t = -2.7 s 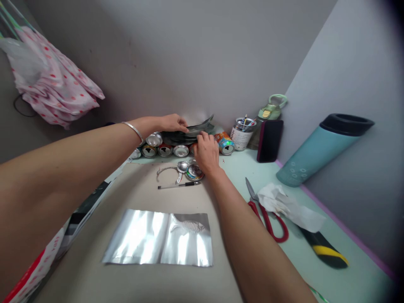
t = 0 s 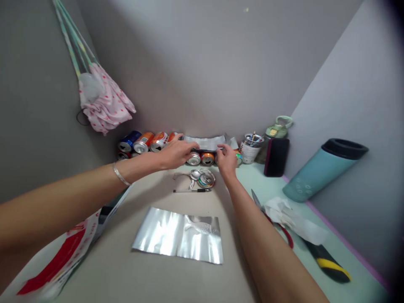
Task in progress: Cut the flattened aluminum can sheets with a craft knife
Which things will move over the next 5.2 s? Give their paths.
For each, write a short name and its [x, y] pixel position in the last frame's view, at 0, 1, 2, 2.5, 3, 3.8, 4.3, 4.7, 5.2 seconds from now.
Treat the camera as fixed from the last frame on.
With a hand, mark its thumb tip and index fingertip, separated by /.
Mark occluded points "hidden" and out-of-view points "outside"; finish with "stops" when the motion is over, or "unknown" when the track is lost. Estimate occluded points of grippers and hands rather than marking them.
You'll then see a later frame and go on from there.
flattened aluminum sheet: [179, 235] [179, 235] [173, 234] [172, 227] [181, 234] [183, 231] [186, 230] [188, 233] [188, 233]
clear pen with black grip: [193, 190] [245, 197] [215, 233] [216, 226] [245, 217] stops
left hand: [195, 158]/[196, 150] outside/[187, 234] [185, 269]/[192, 256] unknown
right hand: [210, 150]/[214, 146] [221, 188]/[216, 184] [204, 224]/[201, 208] [209, 219]/[204, 203] [229, 205]/[224, 214] [227, 207]/[234, 221] [224, 209]/[230, 221] [223, 210]/[228, 221] [224, 209]/[224, 216]

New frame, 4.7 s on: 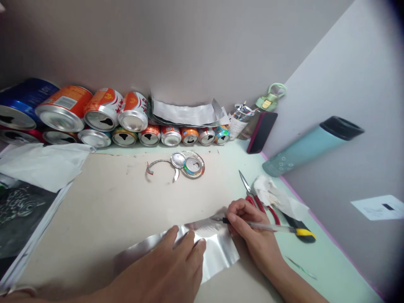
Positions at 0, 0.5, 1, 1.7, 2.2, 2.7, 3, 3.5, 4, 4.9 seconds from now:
flattened aluminum sheet: [181, 251] [181, 252] [186, 251] [179, 238] [176, 238] [173, 237] [172, 236] [171, 240] stops
clear pen with black grip: [259, 225] [258, 224] [258, 224] [255, 244] [236, 244] [249, 248] [279, 223] [265, 227] [253, 224] [253, 223]
left hand: [195, 270]/[197, 260] [196, 277]/[198, 261] [187, 281]/[196, 257] [182, 242]/[197, 228] [195, 249]/[197, 241] [193, 250]/[205, 239] [198, 255]/[209, 240] [204, 259]/[212, 236] [202, 260]/[210, 237] [201, 257]/[207, 238]
right hand: [226, 212]/[230, 222] [226, 210]/[224, 216] [234, 205]/[221, 202] [222, 220]/[217, 218] [221, 222]/[220, 213] [225, 217]/[222, 215] [239, 210]/[232, 222] [226, 213]/[232, 224] [218, 214]/[223, 224] [221, 213]/[227, 226]

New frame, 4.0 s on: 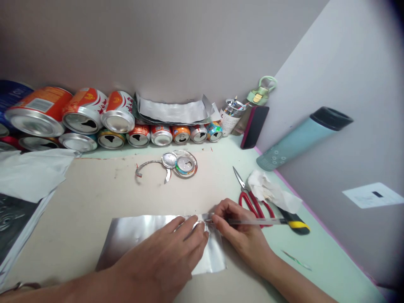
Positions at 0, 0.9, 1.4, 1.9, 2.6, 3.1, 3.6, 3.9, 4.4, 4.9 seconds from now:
flattened aluminum sheet: [164, 244] [165, 245] [164, 245] [164, 244] [163, 244] [163, 245] [172, 251] [175, 253] stops
clear pen with black grip: [246, 221] [246, 220] [247, 224] [247, 223] [247, 225] [253, 213] [268, 223] [239, 218] [243, 232] [241, 226]
left hand: [196, 262]/[204, 237] [195, 259]/[201, 238] [196, 262]/[203, 236] [196, 265]/[203, 236] [196, 262]/[203, 236] [195, 263]/[203, 237] [203, 268]/[209, 246] [201, 277]/[206, 253] [188, 279]/[198, 251] [189, 273]/[198, 249]
right hand: [211, 214]/[216, 224] [213, 212]/[221, 225] [212, 214]/[218, 227] [214, 212]/[221, 226] [212, 214]/[219, 227] [219, 205]/[224, 217] [234, 213]/[232, 221] [213, 212]/[216, 224] [207, 219]/[217, 233] [206, 216]/[215, 230]

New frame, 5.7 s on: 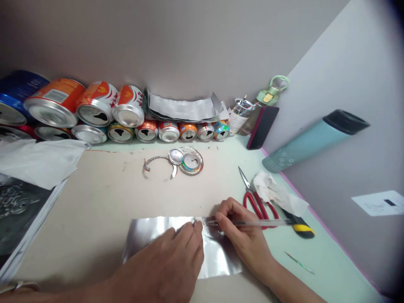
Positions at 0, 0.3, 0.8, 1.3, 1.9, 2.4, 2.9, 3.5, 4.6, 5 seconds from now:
clear pen with black grip: [249, 223] [247, 225] [247, 227] [249, 225] [248, 227] [249, 225] [249, 229] [253, 225] [260, 223] [252, 223]
left hand: [190, 261]/[204, 239] [192, 260]/[203, 236] [190, 255]/[203, 235] [191, 256]/[203, 236] [190, 256]/[202, 238] [191, 255]/[201, 236] [188, 257]/[201, 239] [193, 255]/[202, 236] [193, 250]/[202, 239] [195, 269]/[201, 232]
right hand: [215, 210]/[223, 226] [212, 212]/[221, 227] [212, 214]/[220, 229] [213, 211]/[221, 226] [214, 214]/[222, 230] [215, 212]/[222, 226] [214, 214]/[221, 229] [218, 211]/[225, 225] [223, 208]/[230, 224] [215, 209]/[223, 223]

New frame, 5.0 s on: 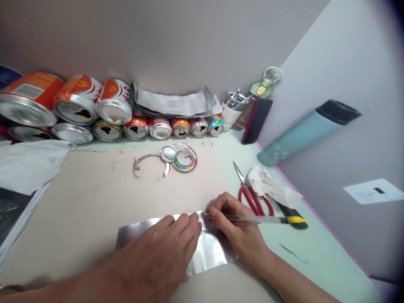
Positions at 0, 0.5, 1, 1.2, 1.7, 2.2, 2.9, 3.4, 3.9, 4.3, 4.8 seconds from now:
clear pen with black grip: [246, 218] [243, 222] [244, 216] [242, 217] [245, 221] [245, 218] [245, 220] [247, 216] [244, 219] [245, 219] [253, 203]
right hand: [209, 206]/[217, 219] [209, 208]/[218, 222] [210, 205]/[219, 217] [208, 206]/[217, 218] [211, 209]/[221, 223] [210, 206]/[218, 218] [211, 209]/[222, 223] [212, 203]/[220, 216] [209, 206]/[218, 218] [211, 207]/[222, 222] [222, 194]/[227, 206]

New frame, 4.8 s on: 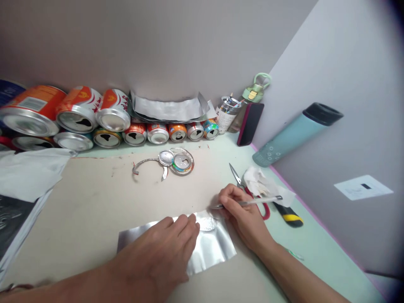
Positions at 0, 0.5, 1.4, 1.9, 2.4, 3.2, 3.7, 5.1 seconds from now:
flattened aluminum sheet: [174, 247] [183, 252] [189, 261] [187, 263] [186, 265] [186, 266] [186, 264] hidden
clear pen with black grip: [247, 202] [265, 200] [245, 211] [248, 219] [243, 238] [240, 237] [241, 234] [240, 238]
left hand: [190, 264]/[196, 228] [189, 259]/[191, 236] [186, 272]/[196, 252] [186, 273]/[192, 255] [189, 273]/[194, 256] [185, 275]/[196, 255] [185, 273]/[196, 253] unknown
right hand: [218, 195]/[224, 207] [240, 188]/[237, 199] [217, 206]/[214, 206] [215, 219]/[214, 221] [206, 228]/[212, 240] [205, 228]/[213, 241] [206, 225]/[214, 239] [210, 227]/[216, 245]

